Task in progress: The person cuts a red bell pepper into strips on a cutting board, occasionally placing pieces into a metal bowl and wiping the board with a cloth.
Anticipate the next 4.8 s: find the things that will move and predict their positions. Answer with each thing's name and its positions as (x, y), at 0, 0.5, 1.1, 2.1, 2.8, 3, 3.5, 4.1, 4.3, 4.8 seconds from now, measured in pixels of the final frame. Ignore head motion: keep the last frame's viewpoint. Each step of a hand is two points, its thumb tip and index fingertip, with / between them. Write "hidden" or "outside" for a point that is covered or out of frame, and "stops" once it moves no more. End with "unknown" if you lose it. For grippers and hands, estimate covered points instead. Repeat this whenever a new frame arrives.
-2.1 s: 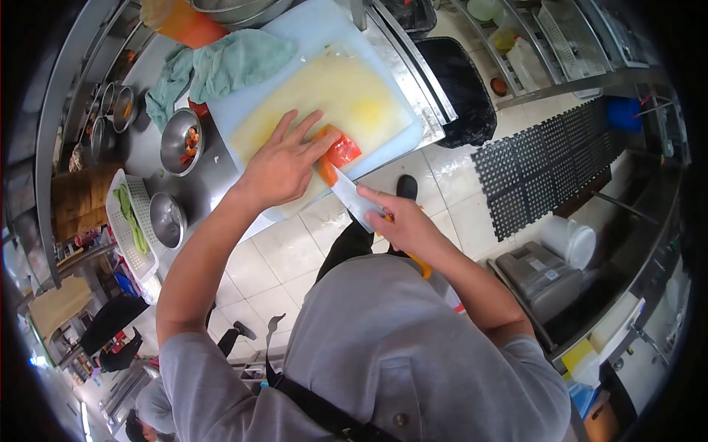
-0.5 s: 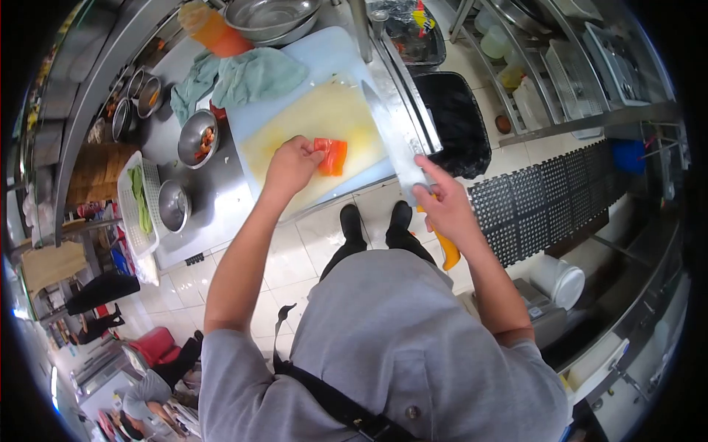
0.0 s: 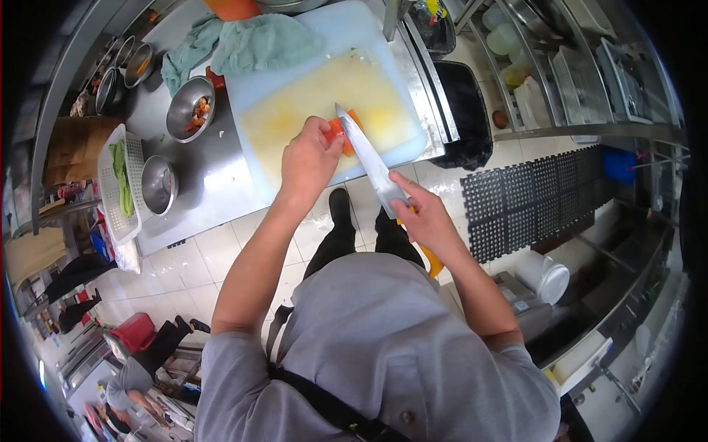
chef's knife with yellow handle: (388, 192) (387, 186) (389, 184) (370, 167) (372, 177) (363, 167) (356, 169) (354, 172) (359, 176) (363, 189)
left hand: (339, 140)/(326, 129) (338, 173)/(340, 145) (342, 188)/(343, 151) (342, 184)/(342, 150) (341, 184)/(334, 146) (342, 184)/(333, 145) (342, 184)/(329, 144) (338, 177)/(322, 142) (332, 177)/(326, 145) (309, 138)/(341, 121)
right hand: (394, 205)/(391, 179) (396, 206)/(395, 182) (403, 201)/(398, 178) (380, 181)/(377, 159) (381, 189)/(378, 167) (372, 179)/(369, 158) (365, 180)/(363, 158) (363, 184)/(361, 160) (366, 186)/(362, 161) (369, 196)/(365, 170)

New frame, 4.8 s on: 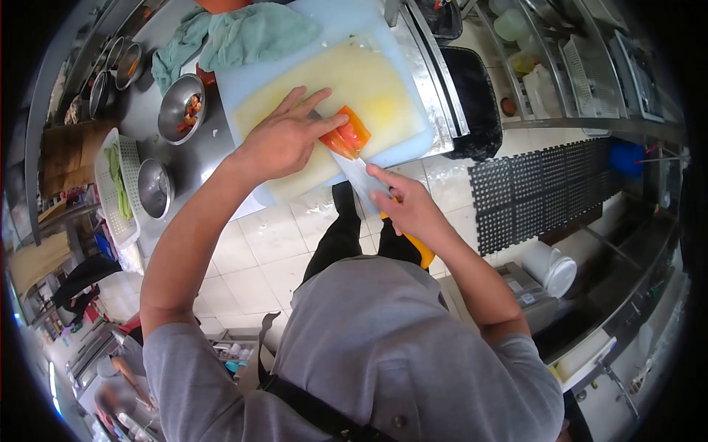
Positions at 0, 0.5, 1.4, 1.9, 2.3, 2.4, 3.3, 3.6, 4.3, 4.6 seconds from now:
chef's knife with yellow handle: (366, 188) (369, 198) (500, 175) (503, 176) (519, 199) (521, 198) (433, 138) (427, 147) (437, 156) (438, 150)
red bell pepper piece: (347, 130) (348, 131) (349, 127) (351, 124) (351, 124) (351, 124) (332, 120) (337, 119) (338, 124) (344, 112)
pepper pith trimming: (337, 145) (335, 156) (457, 110) (516, 94) hidden hidden hidden hidden hidden hidden
left hand: (306, 136)/(340, 116) (307, 138)/(344, 122) (491, 102)/(518, 98) (491, 118)/(513, 109) (503, 129)/(517, 111) (490, 158)/(509, 143) (307, 147)/(308, 131) (328, 141)/(329, 124) (331, 144)/(330, 129) (348, 131)/(349, 118)
right hand: (373, 196)/(368, 167) (380, 208)/(371, 181) (500, 191)/(505, 159) (504, 185)/(509, 157) (519, 207)/(526, 187) (521, 206)/(522, 189) (433, 141)/(433, 131) (424, 157)/(429, 134) (435, 169)/(434, 150) (440, 186)/(444, 143)

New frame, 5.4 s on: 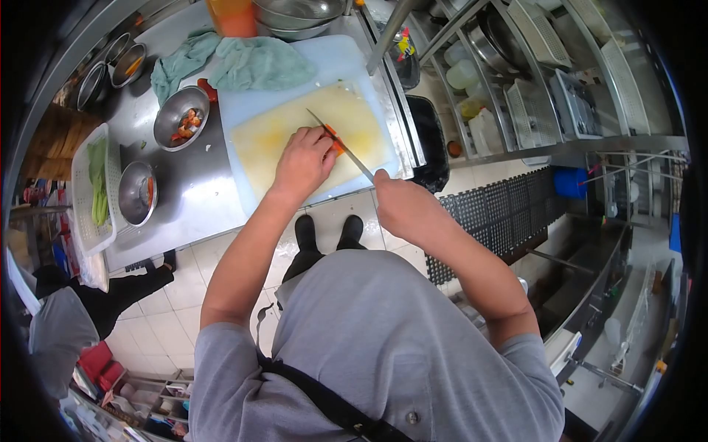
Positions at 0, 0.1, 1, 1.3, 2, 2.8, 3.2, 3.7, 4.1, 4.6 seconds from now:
chef's knife with yellow handle: (366, 172) (368, 175) (409, 182) (383, 181) (373, 183) (376, 173) stops
red bell pepper piece: (330, 140) (331, 141) (296, 152) stops
green cloth: (263, 64) (263, 64) (263, 64) (263, 64) (263, 64) (254, 58) (292, 126) (299, 127) (299, 128) (242, 82)
left hand: (331, 152)/(329, 145) (331, 151)/(330, 146) (282, 167)/(282, 148) (288, 165)/(292, 150) (293, 169)/(297, 157) (251, 54)/(245, 42) (313, 144)/(306, 133) (319, 154)/(313, 142) (319, 153)/(312, 142) (233, 64)/(231, 57)
right hand: (391, 205)/(388, 188) (393, 210)/(392, 192) (413, 211)/(416, 196) (386, 210)/(389, 197) (384, 214)/(387, 198) (380, 208)/(386, 193) (380, 205)/(385, 191) (382, 206)/(383, 193) stops

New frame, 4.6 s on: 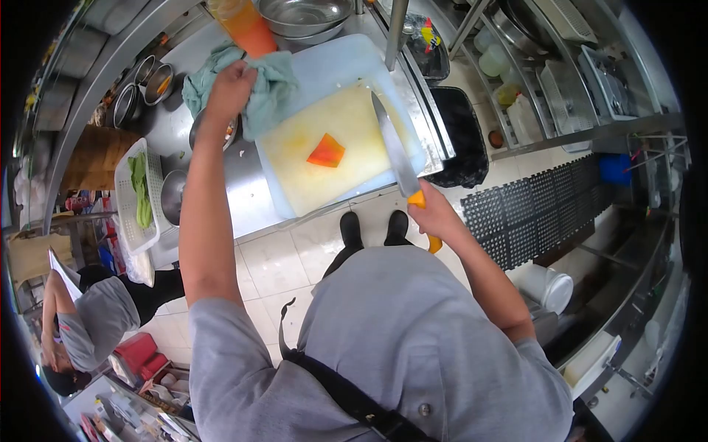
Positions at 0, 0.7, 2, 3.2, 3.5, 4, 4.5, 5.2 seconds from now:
chef's knife with yellow handle: (405, 173) (397, 179) (371, 192) (390, 183) (389, 185) (385, 187) stops
left hand: (253, 76)/(251, 70) (327, 174)/(332, 159) (326, 173)/(329, 161) (317, 160)/(318, 170) (310, 176)/(303, 169) (308, 162)/(303, 155) (314, 172)/(320, 160) (319, 177)/(323, 163)
right hand: (411, 205)/(409, 186) (410, 208)/(413, 194) (396, 222)/(393, 207) (419, 206)/(412, 192) (421, 209)/(414, 196) (414, 212)/(412, 201) (412, 218)/(408, 205) (410, 218)/(407, 204)

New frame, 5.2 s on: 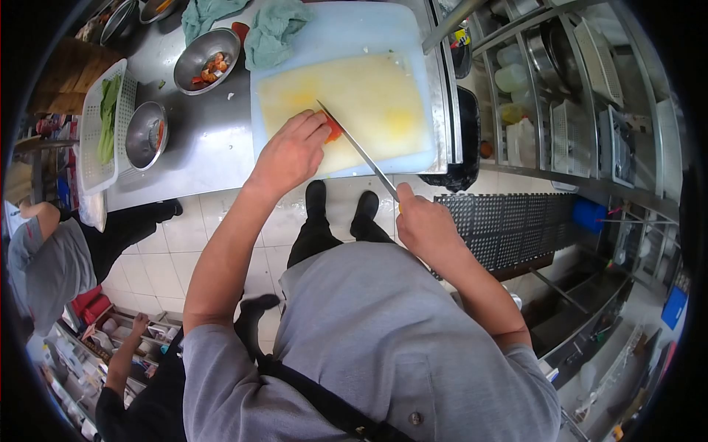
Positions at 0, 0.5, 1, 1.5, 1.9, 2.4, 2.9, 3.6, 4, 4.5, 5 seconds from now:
chef's knife with yellow handle: (383, 179) (381, 171) (378, 174) (379, 179) (377, 175) (373, 173) (370, 173) (376, 185) (375, 185) (372, 184) (367, 174)
right hand: (405, 216)/(406, 201) (405, 209)/(403, 192) (406, 215)/(403, 199) (406, 218)/(405, 201) (402, 217)/(402, 198) (402, 216)/(401, 199) (397, 215)/(397, 195) (403, 227)/(402, 211) (402, 227)/(402, 207) (398, 225)/(399, 208) (390, 214)/(392, 197)

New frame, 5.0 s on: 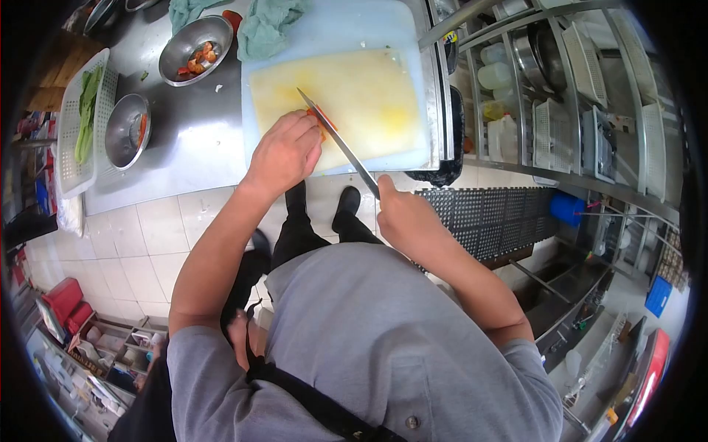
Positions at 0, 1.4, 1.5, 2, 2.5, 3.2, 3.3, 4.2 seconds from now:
chef's knife with yellow handle: (363, 171) (364, 186) (364, 186) (362, 182) (352, 174) (380, 174) (383, 171) (406, 174)
left hand: (315, 141)/(318, 132) (310, 139)/(315, 133) (309, 140)/(314, 134) (311, 140)/(315, 134) (311, 142)/(315, 134) (318, 96)/(320, 86) (302, 101)/(300, 84) (283, 113)/(279, 106)
right hand: (387, 211)/(389, 194) (393, 227)/(394, 212) (392, 229)/(392, 212) (392, 223)/(392, 208) (375, 214)/(377, 192) (393, 216)/(379, 189) (396, 214)/(384, 187) (414, 211)/(404, 183)

